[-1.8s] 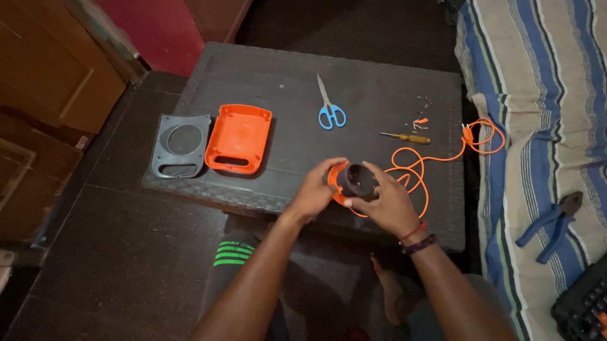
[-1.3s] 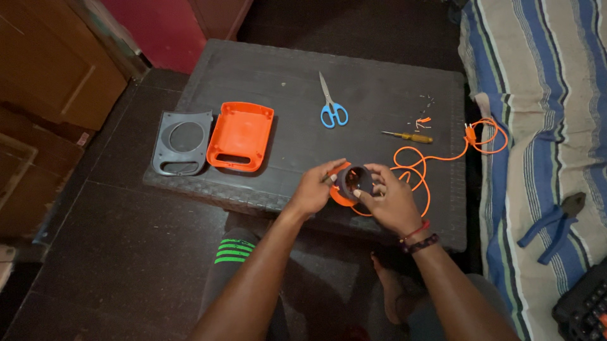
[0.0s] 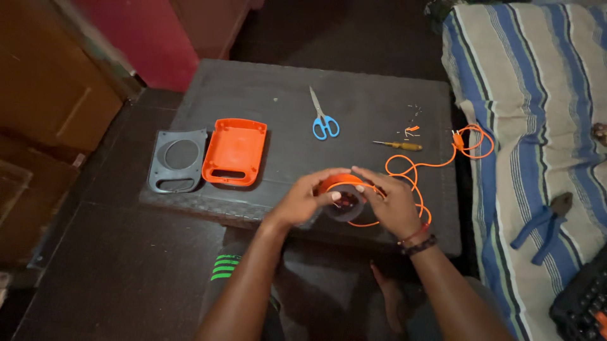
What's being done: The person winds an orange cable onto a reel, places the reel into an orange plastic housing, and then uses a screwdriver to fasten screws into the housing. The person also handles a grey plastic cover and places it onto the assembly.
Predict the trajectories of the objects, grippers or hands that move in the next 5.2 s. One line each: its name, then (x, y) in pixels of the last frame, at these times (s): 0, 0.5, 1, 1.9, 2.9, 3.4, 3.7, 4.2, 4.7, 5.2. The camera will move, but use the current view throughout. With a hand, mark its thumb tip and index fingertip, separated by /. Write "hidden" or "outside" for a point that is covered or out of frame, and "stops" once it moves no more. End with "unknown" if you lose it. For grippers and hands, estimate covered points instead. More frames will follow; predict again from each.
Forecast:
orange and grey cable reel: (343, 198) (341, 184) (364, 178) (355, 184) (359, 184) (354, 178) (356, 182) (349, 169) (352, 167) (346, 155)
left hand: (339, 197)/(350, 173) (327, 175)/(334, 162) (352, 177)/(351, 159) (337, 162)/(348, 168) (363, 174)/(363, 165) (359, 161)/(357, 165) (364, 168)/(357, 170) (333, 152)/(345, 159) (358, 162)/(357, 159) (327, 142)/(341, 145)
right hand: (358, 188)/(355, 167) (364, 185)/(355, 167) (378, 183)/(374, 165) (378, 186)/(373, 169) (366, 181)/(361, 167) (369, 170)/(367, 156) (373, 170)/(371, 161) (347, 184)/(357, 152) (359, 183)/(362, 157) (342, 182)/(364, 149)

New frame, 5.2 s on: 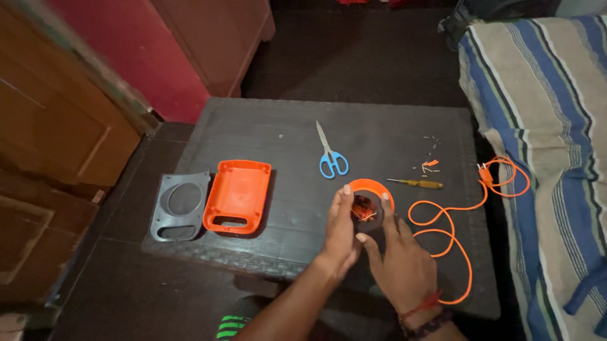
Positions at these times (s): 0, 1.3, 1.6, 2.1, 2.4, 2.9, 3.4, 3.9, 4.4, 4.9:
orange and grey cable reel: (367, 204) (376, 222) (364, 209) (368, 210) (362, 206) (385, 212) (379, 210) (373, 224) (331, 206) (358, 231)
orange cable with plug: (444, 214) (452, 215) (451, 214) (445, 210) (446, 215) (450, 213) (453, 214) (452, 212) (464, 227) (457, 217)
left hand: (344, 188)/(360, 191) (385, 217)/(381, 211) (359, 189)/(365, 192) (367, 194)/(366, 193) (344, 183)/(356, 190) (365, 200)/(376, 197) (356, 194)/(364, 193) (366, 205)/(373, 209) (313, 188)/(323, 189) (355, 217)/(359, 216)
right hand: (363, 237)/(388, 198) (382, 240)/(381, 207) (395, 228)/(396, 209) (421, 216)/(414, 197) (382, 232)/(374, 208) (396, 225)/(394, 193) (391, 226)/(397, 202) (390, 234)/(397, 206) (478, 230)/(483, 225) (385, 230)/(383, 199)

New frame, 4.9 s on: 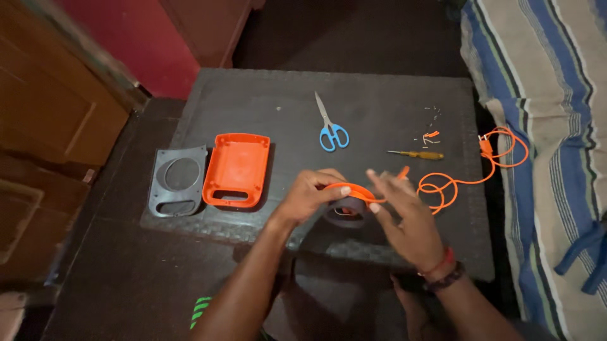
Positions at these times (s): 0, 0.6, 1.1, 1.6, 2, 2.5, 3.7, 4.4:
orange and grey cable reel: (348, 205) (333, 181) (367, 183) (354, 188) (354, 196) (357, 192) (357, 201) (360, 192)
left hand: (344, 192)/(349, 191) (305, 164)/(325, 162) (344, 186)/(348, 165) (333, 177)/(344, 174) (349, 189)/(357, 179) (341, 178)/(345, 175) (351, 191)/(357, 187) (346, 183)/(355, 176)
right hand: (374, 203)/(372, 172) (340, 220)/(354, 174) (379, 201)/(381, 166) (368, 205)/(377, 171) (369, 211)/(363, 177) (369, 210)/(376, 172) (374, 208)/(371, 185) (377, 205)/(375, 176)

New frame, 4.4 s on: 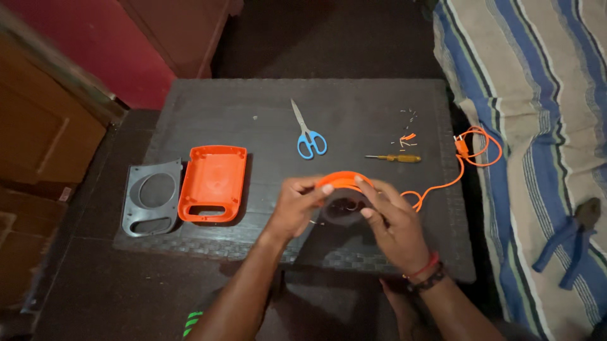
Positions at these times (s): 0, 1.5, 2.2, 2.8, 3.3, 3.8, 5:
orange and grey cable reel: (343, 197) (345, 194) (340, 200) (340, 192) (351, 187) (348, 200) (299, 337)
orange cable with plug: (432, 189) (434, 195) (435, 199) (438, 242) (444, 251) (448, 244) (387, 271)
left hand: (330, 189)/(338, 181) (332, 186)/(345, 177) (338, 186)/(344, 173) (313, 172)/(334, 167) (327, 174)/(347, 168) (351, 203)/(359, 187) outside/(304, 313)
right hand: (361, 209)/(357, 180) (361, 211)/(362, 172) (347, 211)/(347, 186) (340, 214)/(345, 182) (363, 202)/(367, 175) (365, 214)/(364, 183) (468, 247)/(447, 203)

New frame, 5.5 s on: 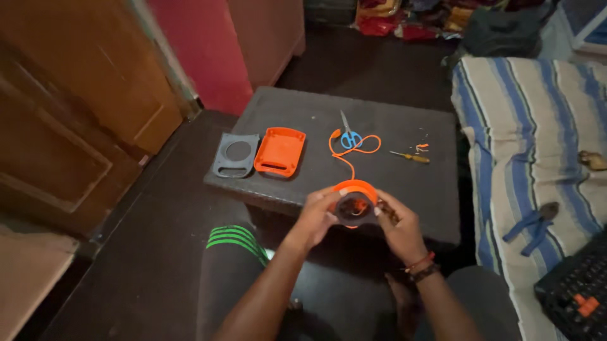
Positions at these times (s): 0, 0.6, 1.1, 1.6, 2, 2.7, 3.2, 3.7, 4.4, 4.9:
orange and grey cable reel: (355, 204) (338, 189) (361, 198) (365, 193) (363, 201) (353, 204) (345, 196) (347, 205) (349, 197) (347, 189)
orange cable with plug: (351, 153) (363, 150) (363, 150) (363, 151) (363, 155) (369, 163) (369, 161) (364, 161) (358, 158) (361, 156)
left hand: (344, 195)/(353, 193) (318, 188)/(333, 184) (350, 191)/(358, 185) (349, 188)/(358, 183) (358, 199)/(364, 193) (341, 194)/(350, 194) (332, 190)/(342, 186) (348, 196)/(354, 193) (340, 187)/(348, 184) (350, 189)/(345, 177)
right hand: (376, 211)/(373, 192) (348, 208)/(353, 181) (372, 201)/(365, 186) (375, 204)/(374, 184) (371, 209)/(362, 194) (367, 206)/(358, 187) (359, 201)/(356, 181) (361, 205)/(351, 194) (361, 200)/(354, 185) (361, 197)/(361, 185)

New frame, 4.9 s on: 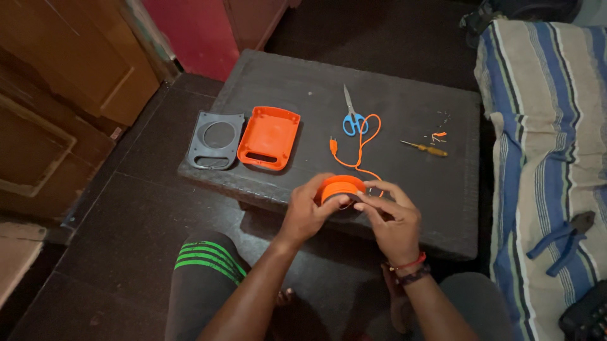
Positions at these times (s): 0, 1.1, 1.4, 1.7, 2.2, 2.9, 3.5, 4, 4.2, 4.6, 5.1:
orange and grey cable reel: (342, 195) (336, 181) (345, 189) (338, 195) (314, 191) (333, 210) (341, 207) (336, 188) (336, 183) (345, 181) (343, 183)
orange cable with plug: (361, 153) (378, 179) (384, 172) (386, 171) (371, 187) (363, 178) (389, 180) (411, 235) (374, 268) (328, 274) (377, 258)
left hand: (346, 196)/(339, 179) (304, 172)/(331, 173) (333, 178)/(342, 175) (341, 188)/(343, 169) (315, 175)/(315, 170) (346, 203)/(344, 193) (342, 199)/(352, 192) (321, 170)/(334, 165) (312, 170)/(320, 159) (321, 175)/(326, 166) (341, 171)/(344, 169)
right hand: (359, 206)/(360, 191) (335, 208)/(346, 181) (356, 197)/(354, 175) (352, 200)/(346, 181) (391, 200)/(397, 195) (418, 185)/(426, 179) (362, 204)/(356, 184) (351, 208)/(348, 186) (337, 210)/(345, 180) (347, 197)/(361, 171) (362, 193)/(358, 177)

